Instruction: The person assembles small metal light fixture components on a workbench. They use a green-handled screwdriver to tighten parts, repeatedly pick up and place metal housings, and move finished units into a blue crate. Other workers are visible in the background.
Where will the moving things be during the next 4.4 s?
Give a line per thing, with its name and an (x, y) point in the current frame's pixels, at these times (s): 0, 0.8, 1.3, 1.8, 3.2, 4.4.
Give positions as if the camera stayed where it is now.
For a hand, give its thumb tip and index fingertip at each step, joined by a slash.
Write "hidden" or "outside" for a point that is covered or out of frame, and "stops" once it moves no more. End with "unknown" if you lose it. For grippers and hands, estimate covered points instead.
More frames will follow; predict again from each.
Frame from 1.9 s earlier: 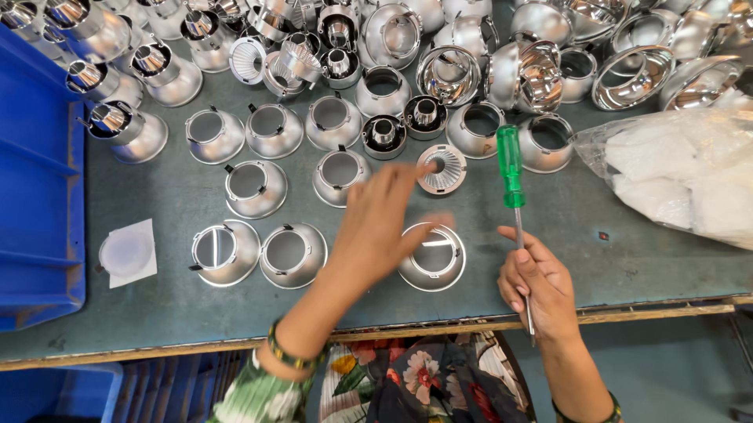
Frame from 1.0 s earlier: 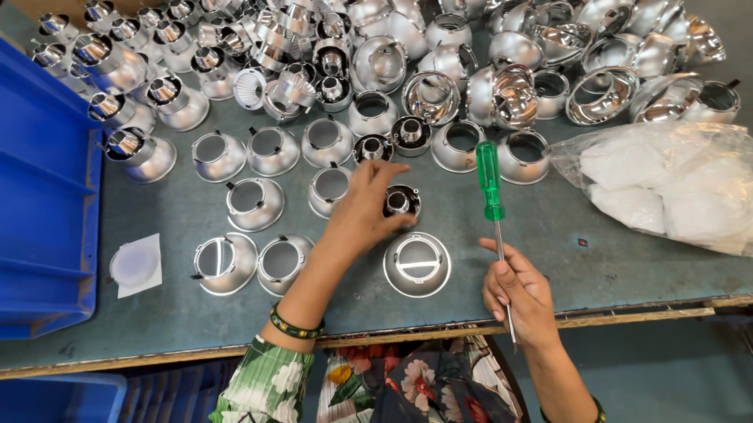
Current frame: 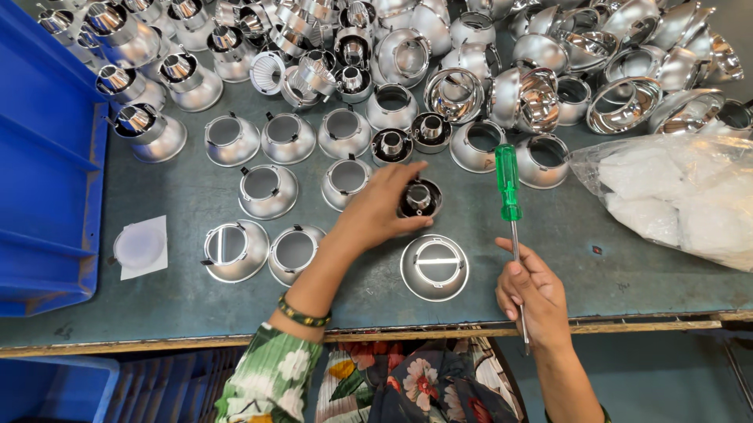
green-handled screwdriver: (514, 228) (477, 246) (495, 260) (507, 258) (536, 308) (520, 290)
small ribbed chrome reflector insert: (419, 197) (445, 265) (449, 272) (451, 260) (440, 256) (432, 220)
silver cone housing: (434, 267) (451, 273) (447, 273) (450, 269) (443, 266) (428, 234)
left hand: (426, 226)/(422, 162) (466, 301)/(451, 225) (467, 305)/(455, 244) (470, 294)/(458, 236) (466, 291)/(429, 210) (454, 258)/(414, 192)
right hand: (512, 264)/(497, 243) (465, 304)/(471, 264) (495, 314)/(494, 274) (515, 304)/(504, 273) (544, 344)/(548, 316) (517, 311)/(513, 284)

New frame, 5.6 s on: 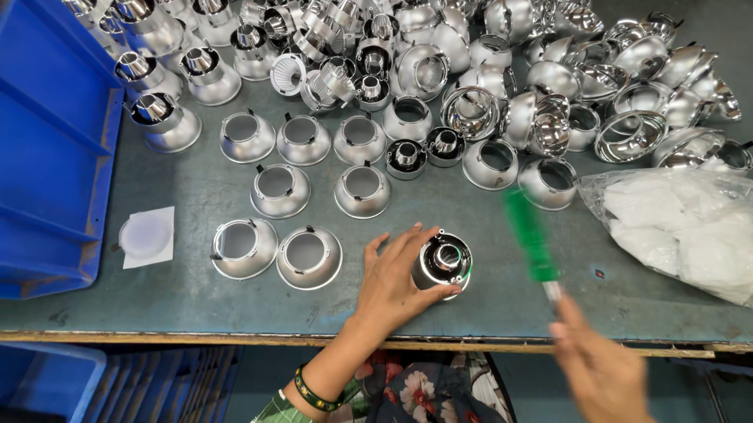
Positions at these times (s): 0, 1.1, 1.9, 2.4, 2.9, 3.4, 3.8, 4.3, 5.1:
green-handled screwdriver: (551, 286) (534, 357) (534, 350) (625, 420) (542, 387) (546, 347) (527, 327) (529, 290) (559, 283)
small ribbed chrome reflector insert: (446, 257) (473, 286) (466, 282) (465, 272) (463, 271) (466, 265) (446, 271) (450, 273) (453, 273)
silver cone housing: (444, 271) (473, 295) (463, 293) (462, 285) (460, 283) (465, 274) (444, 285) stops
left hand: (457, 293)/(436, 229) (502, 329)/(458, 238) (475, 325)/(466, 245) (472, 320)/(460, 243) (470, 315)/(458, 243) (480, 310)/(460, 230) (453, 306)/(436, 233) (459, 306)/(431, 243) (460, 305)/(431, 243)
right hand: (555, 330)/(561, 294) (572, 404)/(575, 364) (571, 405)/(569, 370) outside/(583, 396) outside/(557, 402) (562, 395)/(549, 374) (553, 384)/(545, 347) (566, 344)/(557, 302) (581, 339)/(574, 302)

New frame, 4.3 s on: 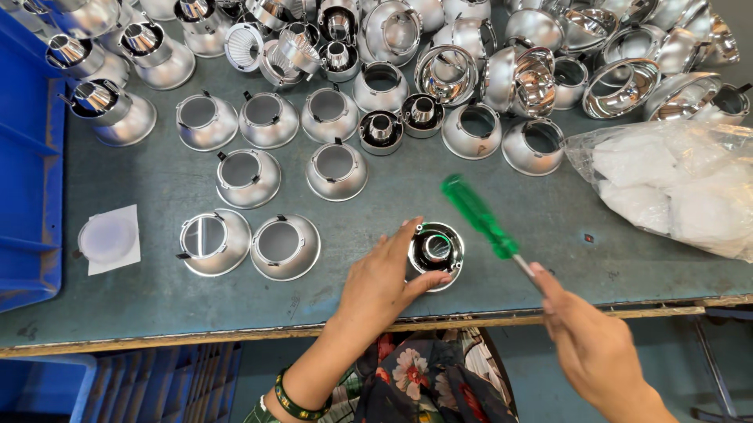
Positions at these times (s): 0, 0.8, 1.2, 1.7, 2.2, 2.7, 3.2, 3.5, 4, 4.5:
green-handled screwdriver: (518, 260) (548, 251) (578, 246) (563, 251) (530, 262) (530, 254) (491, 229) (496, 215) stops
silver cone housing: (434, 262) (437, 262) (436, 263) (437, 262) (437, 263) (436, 263) (444, 282) (436, 292) (443, 283) (443, 270)
left hand: (447, 282)/(416, 219) (449, 281)/(415, 220) (448, 282)/(415, 222) (447, 283)/(414, 223) (447, 282)/(415, 224) (450, 294)/(412, 217) (427, 262)/(418, 209) (414, 258)/(432, 228) (400, 267)/(414, 240) (404, 246)/(423, 229)
right hand: (556, 311)/(547, 270) (571, 305)/(564, 268) (583, 307)/(578, 266) (566, 310)/(567, 271) (550, 312)/(542, 272) (552, 308)/(549, 266) (518, 266)/(521, 238) (481, 307)/(487, 225) (449, 295)/(455, 244) (485, 248)/(461, 229)

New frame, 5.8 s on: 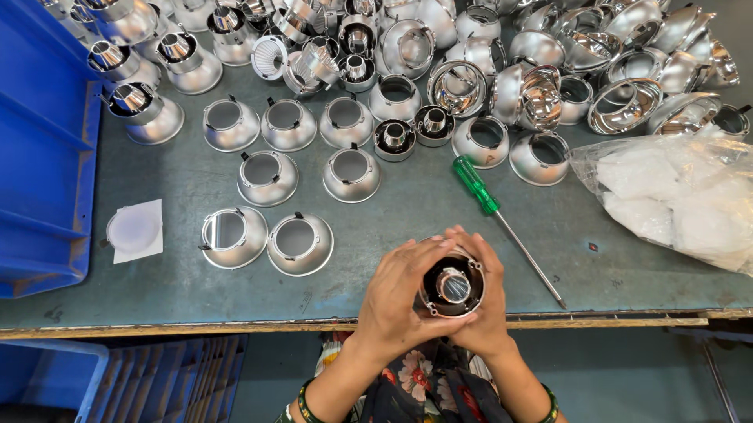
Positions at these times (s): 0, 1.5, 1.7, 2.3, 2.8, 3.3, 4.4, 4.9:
small ribbed chrome reflector insert: (452, 286) (377, 245) (377, 244) (369, 243) (374, 244) (401, 249) (401, 257) (401, 257)
silver cone housing: (453, 270) (445, 280) (443, 276) (417, 173) (401, 146) (405, 148) (389, 219) (402, 208)
frosted diffuser disc: hidden (447, 264) (446, 261) (419, 155) (404, 128) (407, 130) (374, 184) (306, 184)
left hand: (470, 316)/(443, 243) (350, 246)/(391, 236) (351, 242)/(390, 232) (345, 232)/(387, 223) (348, 234)/(390, 224) (417, 258)/(395, 209) (379, 203)/(371, 176) (367, 241)/(291, 172)
right hand: (423, 302)/(477, 240) (443, 290)/(443, 244) (444, 283)/(441, 238) (424, 177)/(406, 143) (407, 141)/(399, 117) (410, 148)/(414, 129) (411, 199)/(394, 184) (411, 221)/(420, 160)

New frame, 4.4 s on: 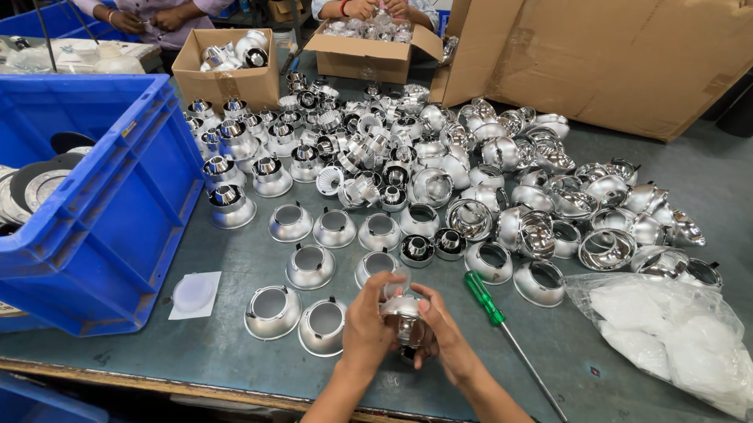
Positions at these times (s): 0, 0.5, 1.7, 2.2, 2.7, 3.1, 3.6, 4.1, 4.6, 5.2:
silver cone housing: (405, 320) (418, 310) (416, 281) (421, 296) (429, 295) (427, 306) (434, 333) (433, 368) (449, 381) (457, 390)
frosted diffuser disc: (395, 286) (343, 275) hidden hidden hidden hidden hidden hidden hidden hidden
left hand: (398, 303)/(395, 277) (386, 332)/(332, 264) (396, 339)/(386, 336) (418, 328)/(394, 290) (420, 330)/(403, 294) (407, 335)/(406, 299) (404, 352)/(413, 321) (397, 384)/(413, 354) (417, 404)/(426, 371) (421, 408)/(433, 379)
right hand: (426, 303)/(411, 290) (425, 321)/(436, 271) (396, 290)/(419, 254) (427, 279)/(428, 273) (446, 299)/(440, 268) (437, 325)/(440, 282) (443, 349)/(408, 275) (444, 382)/(416, 312) (427, 283)/(425, 260) (383, 290)/(395, 251)

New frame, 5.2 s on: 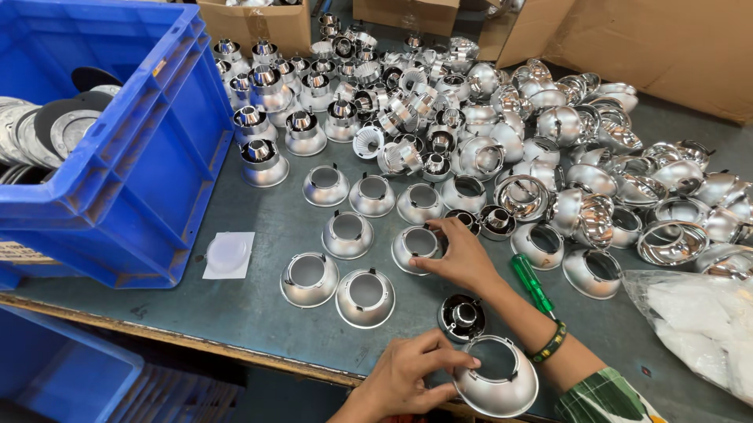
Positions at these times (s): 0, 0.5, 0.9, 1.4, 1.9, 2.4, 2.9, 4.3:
silver cone housing: (495, 375) (495, 374) (492, 373) (489, 371) (488, 371) (480, 356) (470, 344) hidden
silver cone housing: (416, 248) (414, 249) (426, 229) (438, 238) (423, 237) (418, 251) stops
left hand: (454, 387)/(471, 362) (455, 389)/(471, 363) (454, 389)/(471, 361) (449, 388)/(466, 356) (451, 390)/(465, 357) (442, 382)/(453, 341) (447, 376)/(446, 331) (319, 309)/(349, 291)
right hand: (416, 262)/(430, 223) (413, 257)/(431, 223) (441, 227)/(439, 207) (460, 211)/(433, 218) (432, 232)/(433, 208) (449, 254)/(442, 243) (483, 312)/(471, 316) (519, 379)/(517, 382)

